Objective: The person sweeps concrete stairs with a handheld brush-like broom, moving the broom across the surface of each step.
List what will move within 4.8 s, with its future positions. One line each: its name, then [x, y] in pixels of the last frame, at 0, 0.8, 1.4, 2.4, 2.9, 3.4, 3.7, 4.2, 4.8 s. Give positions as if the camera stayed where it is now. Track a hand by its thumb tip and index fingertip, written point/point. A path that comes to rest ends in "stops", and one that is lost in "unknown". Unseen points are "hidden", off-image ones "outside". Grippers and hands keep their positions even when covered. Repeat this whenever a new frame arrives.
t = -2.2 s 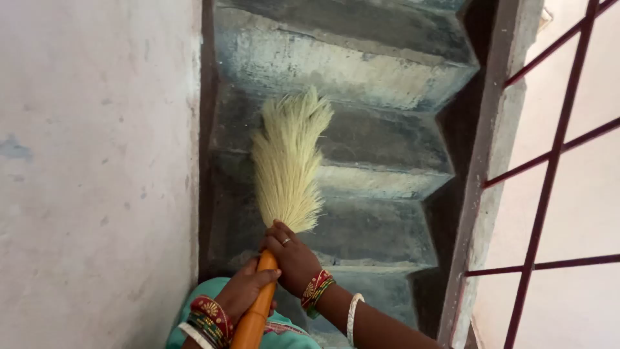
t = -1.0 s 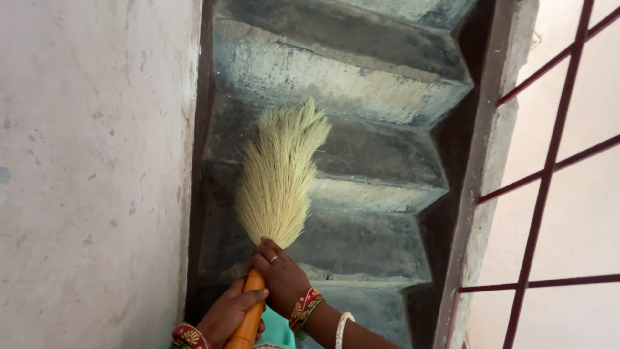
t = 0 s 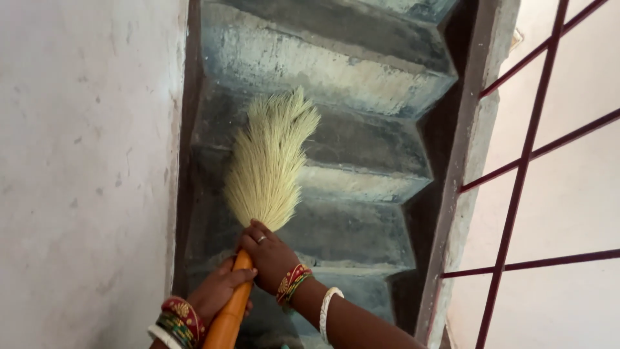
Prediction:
grass broom with orange handle: [262, 208] [264, 211] [269, 203] [277, 202] [276, 199] [317, 201] [260, 195] [320, 196] [271, 192]
left hand: [253, 269]/[251, 263] [253, 274]/[251, 271] [261, 261]/[258, 260] [265, 262]/[259, 261] [274, 256]/[267, 256] [308, 259]/[298, 257] [252, 257]/[247, 258] [311, 247]/[306, 247] [278, 254]/[267, 254]
right hand: [251, 264]/[241, 246] [249, 270]/[239, 251] [256, 255]/[244, 240] [262, 256]/[251, 239] [271, 255]/[259, 237] [304, 254]/[294, 236] [253, 258]/[238, 238] [309, 248]/[300, 229] [282, 255]/[265, 236]

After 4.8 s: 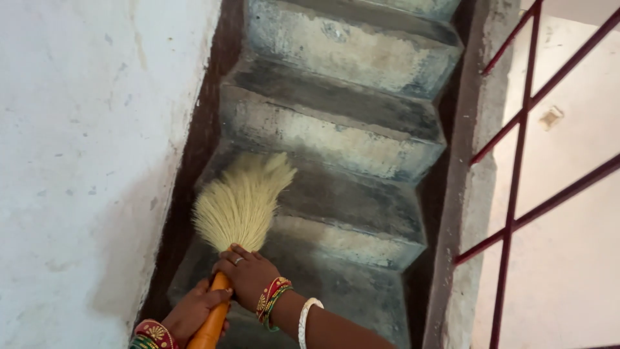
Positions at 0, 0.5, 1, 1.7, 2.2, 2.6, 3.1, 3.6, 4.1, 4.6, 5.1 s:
grass broom with orange handle: [235, 231] [343, 253] [207, 231] [323, 241] [213, 234] [260, 236] [295, 244] [326, 249] [354, 258] [355, 253] [304, 243]
left hand: [229, 291]/[225, 292] [319, 301]/[316, 299] [198, 283]/[198, 284] [302, 284]/[302, 282] [197, 286]/[197, 290] [244, 286]/[243, 289] [275, 296]/[270, 299] [312, 304]/[301, 291] [326, 326]/[320, 313] [324, 318]/[319, 296] [287, 286]/[284, 269]
right hand: [230, 291]/[219, 270] [319, 299]/[315, 278] [197, 283]/[187, 265] [299, 287]/[296, 266] [197, 289]/[188, 270] [242, 290]/[235, 268] [273, 298]/[264, 276] [311, 305]/[305, 276] [331, 306]/[323, 284] [336, 302]/[334, 280] [279, 277]/[276, 262]

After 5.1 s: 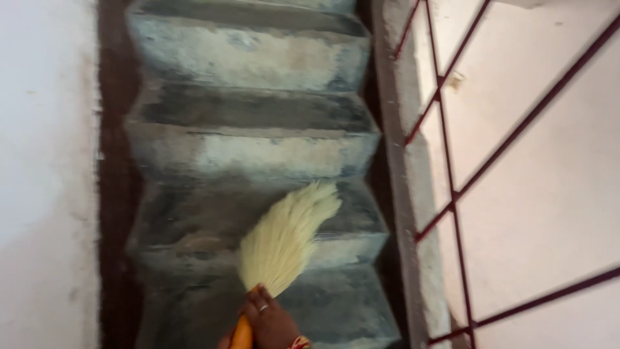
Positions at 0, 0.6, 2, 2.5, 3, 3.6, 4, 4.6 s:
grass broom with orange handle: [268, 271] [258, 264] [386, 274] [237, 278] [223, 289] [351, 269] [247, 272] [214, 280]
left hand: [262, 323]/[254, 304] [252, 325]/[243, 311] [364, 329]/[356, 309] [238, 323]/[230, 309] [223, 330]/[214, 317] [326, 331]/[318, 311] [239, 332]/[229, 316] [210, 320]/[208, 302]
right hand: [250, 321]/[243, 306] [257, 328]/[249, 306] [371, 330]/[363, 303] [232, 345]/[219, 327] outside/[206, 332] [334, 324]/[329, 301] [241, 333]/[231, 318] [174, 330]/[174, 321]

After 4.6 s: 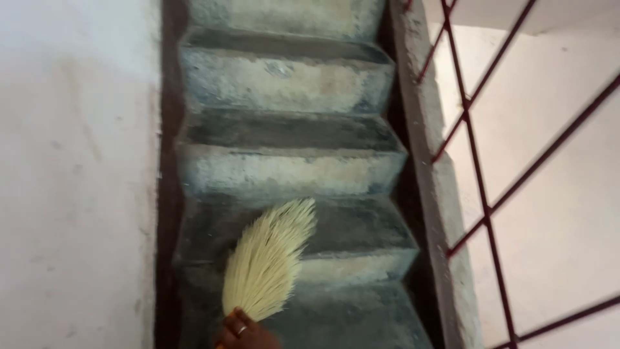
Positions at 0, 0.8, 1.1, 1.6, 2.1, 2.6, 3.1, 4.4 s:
grass broom with orange handle: [254, 296] [308, 291] [328, 295] [180, 329] [316, 277] [341, 275] [322, 279] [310, 295]
left hand: [252, 336]/[246, 318] outside/[282, 332] outside/[298, 343] outside [320, 320]/[307, 306] [336, 324]/[325, 314] [303, 340]/[297, 329] outside
right hand: [221, 345]/[220, 336] outside/[294, 328] outside/[306, 337] outside [315, 322]/[306, 313] [339, 324]/[329, 307] [308, 328]/[303, 311] outside/[292, 345]

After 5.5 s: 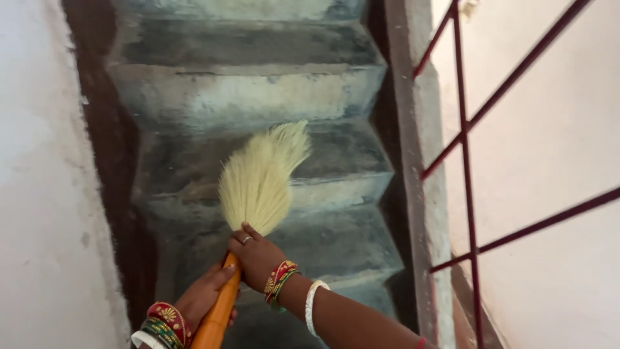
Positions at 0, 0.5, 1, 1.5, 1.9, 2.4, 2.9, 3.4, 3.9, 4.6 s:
grass broom with orange handle: [252, 211] [283, 214] [322, 212] [311, 217] [268, 208] [277, 201] [294, 193] [222, 205] [228, 212] [239, 222]
left hand: [234, 264]/[237, 266] [267, 267]/[260, 258] [298, 265]/[290, 254] [285, 266]/[282, 263] [245, 263]/[244, 258] [268, 252]/[257, 241] [273, 247]/[267, 229] [205, 266]/[205, 250] [205, 267]/[204, 250] [215, 273]/[213, 259]
right hand: [237, 264]/[230, 247] [270, 267]/[265, 246] [307, 263]/[303, 240] [286, 265]/[283, 242] [250, 262]/[243, 240] [270, 255]/[263, 233] [273, 238]/[269, 223] [207, 260]/[204, 242] [199, 273]/[198, 244] [204, 279]/[203, 256]

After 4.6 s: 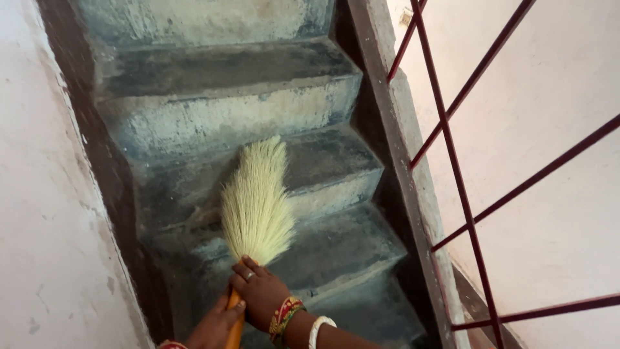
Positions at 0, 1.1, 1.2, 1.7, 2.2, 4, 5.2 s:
grass broom with orange handle: [257, 241] [247, 240] [250, 241] [253, 242] [254, 245] [253, 246] [197, 265]
right hand: [240, 303]/[233, 281] [238, 298]/[230, 276] [239, 301]/[231, 277] [242, 303]/[235, 279] [239, 305]/[234, 284] [236, 289]/[238, 285] [195, 329]/[185, 312]

